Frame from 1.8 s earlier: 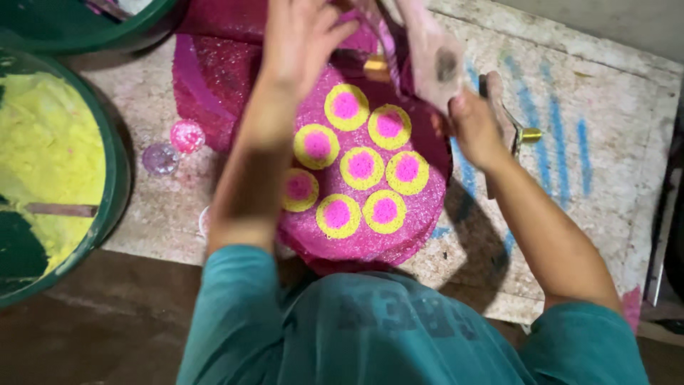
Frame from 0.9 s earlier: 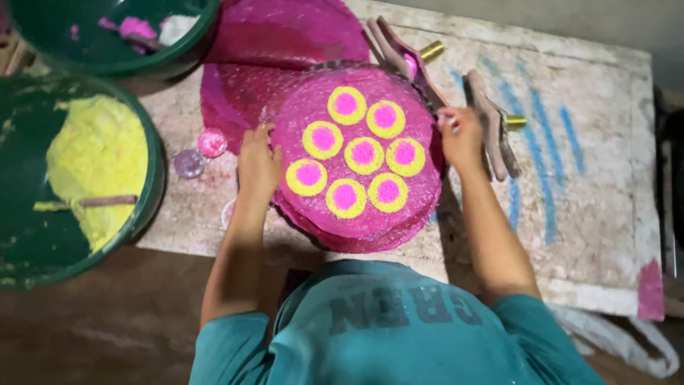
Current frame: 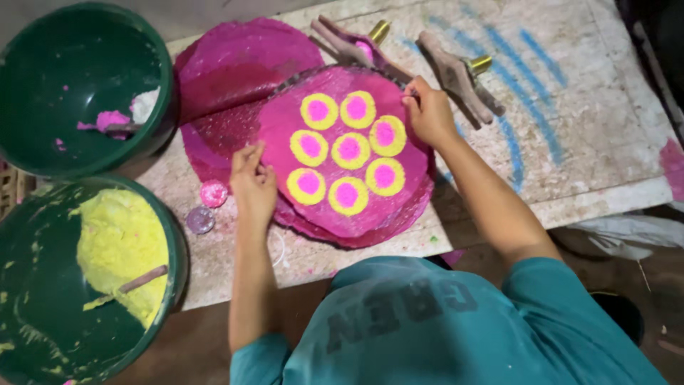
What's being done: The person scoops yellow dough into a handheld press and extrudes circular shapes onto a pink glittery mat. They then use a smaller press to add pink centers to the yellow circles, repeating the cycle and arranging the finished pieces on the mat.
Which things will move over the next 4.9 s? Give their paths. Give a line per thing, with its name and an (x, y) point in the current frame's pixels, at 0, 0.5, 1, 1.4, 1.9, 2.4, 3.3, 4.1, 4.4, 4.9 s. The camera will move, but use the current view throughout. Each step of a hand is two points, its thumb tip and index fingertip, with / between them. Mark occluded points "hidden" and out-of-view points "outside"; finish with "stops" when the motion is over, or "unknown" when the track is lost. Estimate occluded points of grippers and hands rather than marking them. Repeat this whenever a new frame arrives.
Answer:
wooden press with brass nozzle and yellow dough: (462, 75) (462, 75) (462, 75) (462, 75) (462, 75) (469, 43) (380, 256) (276, 270) (200, 261) (86, 319)
pink mat with eight yellow-and-pink dough circles: (349, 150) (493, 65) (549, 26) (529, 10) (529, 10) (529, 10) (529, 10) (529, 10) hidden hidden
thin white ring: (275, 248) (275, 248) (275, 248) (275, 248) (275, 248) (270, 226) (337, 155) stops
left hand: (268, 168)/(263, 140) (422, 52)/(427, 22) (494, 14)/outside (470, 68)/(467, 44) (305, 257)/(284, 251) (293, 234)/(289, 228) (397, 273)/(394, 247) (248, 320)/(265, 296) (215, 296)/(220, 293) (93, 314)/(56, 313)
right hand: (403, 98)/(409, 93) (598, 5)/(604, 2) outside (583, 42)/(599, 21) (462, 88)/(483, 36) (475, 85)/(488, 57) (430, 238)/(401, 206) (290, 172)/(289, 171) (145, 236)/(72, 219) (71, 283)/(42, 273)

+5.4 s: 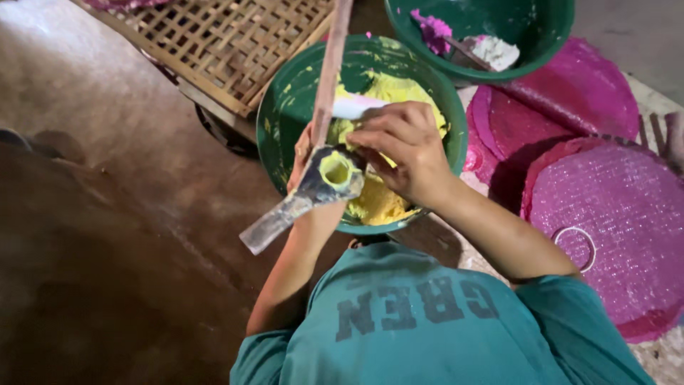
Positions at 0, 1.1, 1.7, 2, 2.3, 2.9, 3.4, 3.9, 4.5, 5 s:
wooden press with brass nozzle and yellow dough: (332, 160) (232, 117) (237, 131) (240, 135) (246, 134) (255, 121) (245, 124) stops
wooden-handled dough knife: (365, 171) (365, 171) (364, 130) (371, 127) (371, 127) (371, 127) (348, 125) (345, 201) (358, 214) (317, 166)
left hand: (355, 164)/(322, 122) (255, 116)/(236, 105) (262, 126)/(236, 109) (264, 128)/(242, 114) (268, 133)/(241, 115) (280, 130)/(262, 115) (270, 124)/(257, 113) (270, 126)/(251, 110) (269, 125)/(248, 106) (269, 127)/(230, 94)
right hand: (368, 145)/(361, 130) (407, 219)/(409, 208) (398, 124)/(410, 117) (296, 228)/(275, 192) (284, 206)/(271, 171) (326, 207)/(296, 173) (393, 135)/(385, 122) (390, 212)/(360, 192) (389, 225)/(369, 213) (339, 172)/(337, 168)

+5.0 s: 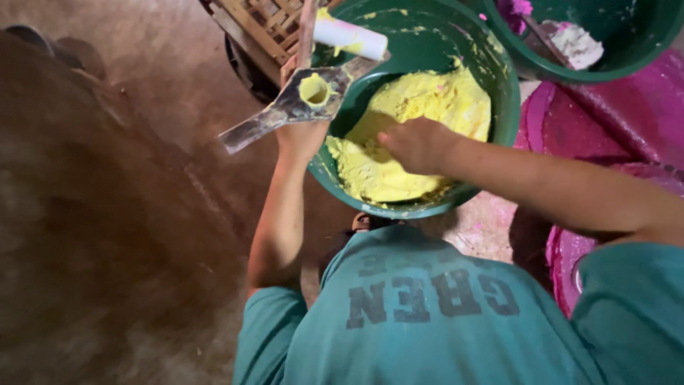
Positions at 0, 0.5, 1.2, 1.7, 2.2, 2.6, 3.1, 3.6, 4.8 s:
wooden press with brass nozzle and yellow dough: (314, 81) (331, 90) (418, 123) (417, 108) (437, 121) (406, 74) (396, 56) (567, 204) outside
wooden-handled dough knife: (374, 141) (441, 192) (477, 149) (486, 146) (477, 133) (430, 126) (413, 135) (387, 152) (387, 152)
left hand: (339, 91)/(310, 47) (355, 97)/(343, 63) (435, 147)/(443, 102) (436, 130)/(458, 102) (428, 139)/(456, 102) (422, 86)/(408, 38) (418, 76)/(376, 13) (502, 235)/(516, 219) (676, 237)/outside
right hand: (393, 152)/(390, 147) (502, 205)/(473, 188) (543, 183)/(535, 167) (564, 176)/(550, 159) (512, 161)/(506, 140) (468, 163)/(471, 119) (457, 169)/(452, 141) outside outside/(657, 379)

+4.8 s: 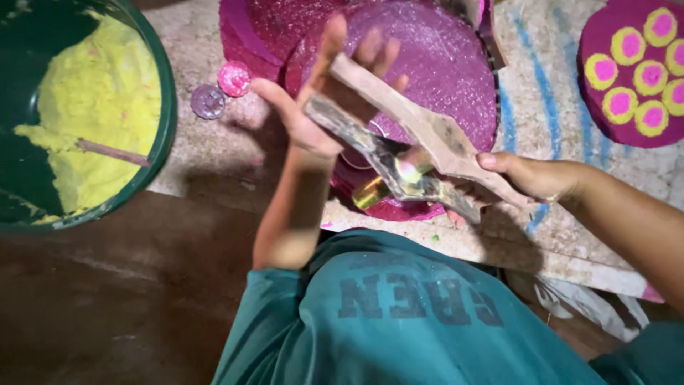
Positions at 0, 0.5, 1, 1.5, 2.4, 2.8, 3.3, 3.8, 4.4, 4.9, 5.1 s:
wooden press with brass nozzle and yellow dough: (417, 155) (376, 126) (383, 110) (402, 131) (537, 111) (546, 100) (528, 107) (478, 105) (367, 96) (376, 87) (359, 92)
thin white ring: (361, 148) (361, 148) (361, 148) (361, 148) (361, 148) (361, 114) (342, 119) (355, 123) stops
round tray stacked with glittery pink mats: (401, 102) (401, 102) (401, 102) (401, 102) (395, 117) (401, 104) stops
left hand: (251, 88)/(346, 26) (249, 59)/(280, 69) (272, 46)/(293, 59) (295, 71)/(336, 68) (307, 96)/(281, 60) (348, 139)/(347, 131) (328, 117)/(320, 92) (345, 117)/(332, 87) (240, 40)/(276, 55) (266, 32)/(293, 52) (243, 32)/(274, 53)
right hand: (487, 156)/(451, 184) (422, 133)/(431, 167) (419, 120)/(432, 131) (451, 136)/(441, 162) (586, 168)/(516, 158) (588, 158)/(526, 152) (564, 161)/(499, 155) (519, 142)/(468, 148) (406, 104)/(431, 138) (409, 96)/(424, 107) (391, 101)/(401, 113)

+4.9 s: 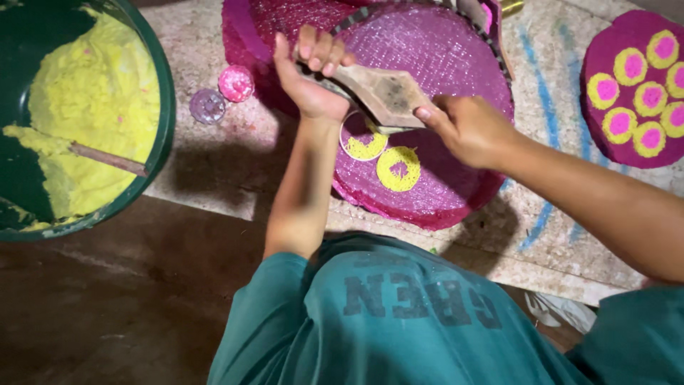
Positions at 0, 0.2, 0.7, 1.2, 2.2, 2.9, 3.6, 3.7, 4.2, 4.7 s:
wooden press with brass nozzle and yellow dough: (387, 98) (370, 102) (462, 89) (537, 126) (395, 287) (142, 284) outside outside outside outside
thin white ring: (363, 136) (363, 136) (363, 136) (366, 137) (368, 79) stops
wooden-handled dough knife: (79, 150) (79, 150) (79, 150) (79, 150) (79, 150) (71, 139) (66, 131) (71, 129) (78, 149) (128, 193)
left hand: (276, 36)/(304, 58) (253, 36)/(285, 59) (363, 99)/(355, 64) (367, 164)/(368, 104) (437, 291)/(459, 260) (174, 249)/(182, 216) outside outside outside outside
right hand: (420, 109)/(434, 119) (402, 114)/(410, 124) (520, 111)/(504, 142) (580, 170)/(519, 163) (481, 296)/(509, 261) (310, 282)/(329, 241) (75, 142)/(74, 131) (72, 123)/(51, 115) (78, 164)/(48, 159) (126, 190)/(75, 198)

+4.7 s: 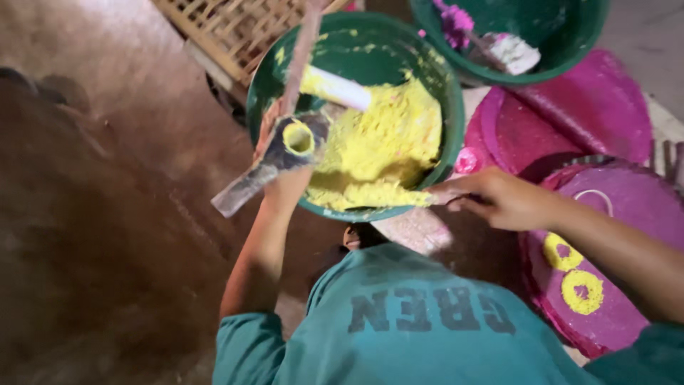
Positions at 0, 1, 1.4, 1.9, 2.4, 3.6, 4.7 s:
wooden press with brass nozzle and yellow dough: (298, 126) (388, 152) (355, 102) (332, 66) (490, 163) outside (618, 294)
wooden-handled dough knife: (401, 197) (412, 163) (395, 146) (381, 150) (325, 160) stops
round tray stacked with glittery pink mats: (611, 255) (611, 255) (611, 255) (611, 255) (611, 255) (590, 258) outside
left hand: (321, 128)/(302, 111) (394, 165)/(395, 131) (381, 107)/(365, 73) (346, 89)/(313, 47) (448, 216)/(472, 192) (541, 182)/(546, 175) (612, 171)/(677, 197)
right hand: (459, 201)/(425, 189) (462, 193)/(450, 180) (437, 182)/(432, 151) (425, 180)/(415, 156) (642, 107)/(556, 40) outside/(649, 370) (641, 331)/(577, 331)

